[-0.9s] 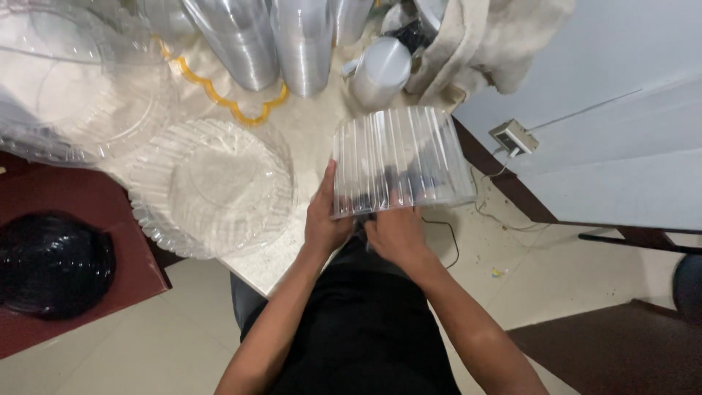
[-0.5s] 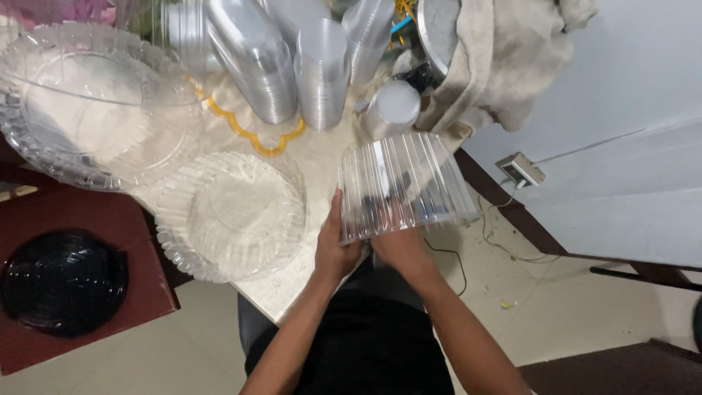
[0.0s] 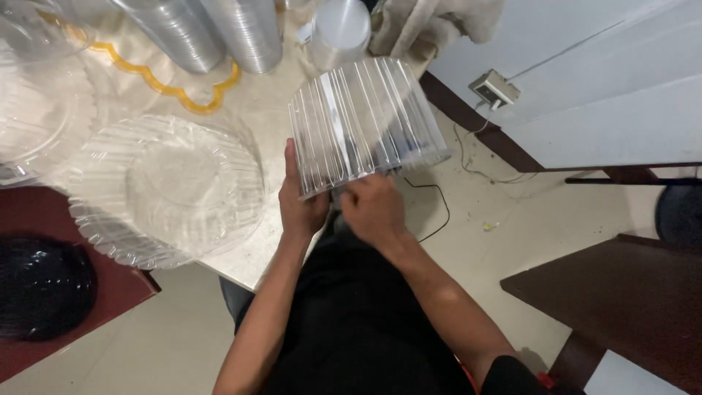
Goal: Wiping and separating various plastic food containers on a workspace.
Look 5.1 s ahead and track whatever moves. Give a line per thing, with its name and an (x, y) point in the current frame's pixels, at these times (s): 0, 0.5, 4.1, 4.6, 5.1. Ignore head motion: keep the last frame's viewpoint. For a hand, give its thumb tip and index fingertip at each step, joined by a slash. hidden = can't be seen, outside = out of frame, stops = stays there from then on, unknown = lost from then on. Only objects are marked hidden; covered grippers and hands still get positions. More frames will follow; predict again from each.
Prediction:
clear ribbed plastic dome lid: (362, 127) (346, 112) (338, 111) (342, 116) (347, 122)
gray wiping cloth: (346, 187) (333, 161) (322, 138) (326, 148) (330, 156)
left hand: (327, 178)/(285, 144) (312, 168)/(270, 132) unknown
right hand: (345, 195)/(345, 188) (326, 194)/(325, 173) (318, 161)/(316, 145) unknown

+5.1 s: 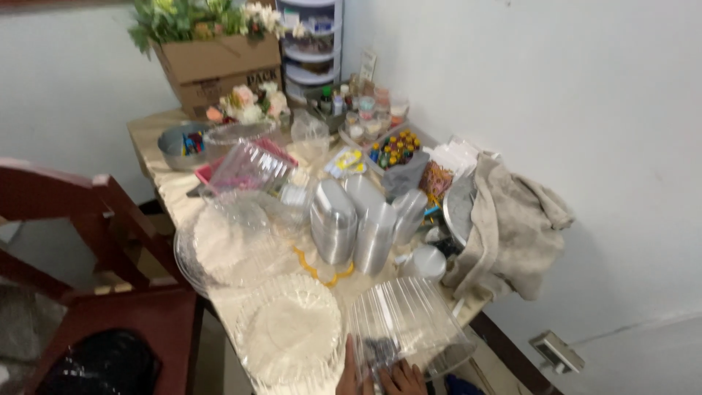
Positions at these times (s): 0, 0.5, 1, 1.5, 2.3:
clear ribbed plastic dome lid: (406, 327) (402, 324) (417, 365) (391, 321) (391, 316)
gray wiping cloth: (380, 353) (379, 379) outside outside outside
clear ribbed plastic dome lid: (290, 331) (290, 331) (290, 331) (290, 331) (262, 374)
left hand: (361, 359)/(349, 331) (354, 365)/(342, 328) (357, 376)/(386, 374) outside/(267, 367) outside/(210, 374)
right hand: (386, 387)/(381, 368) outside/(399, 374) outside (394, 392)/(387, 394) outside

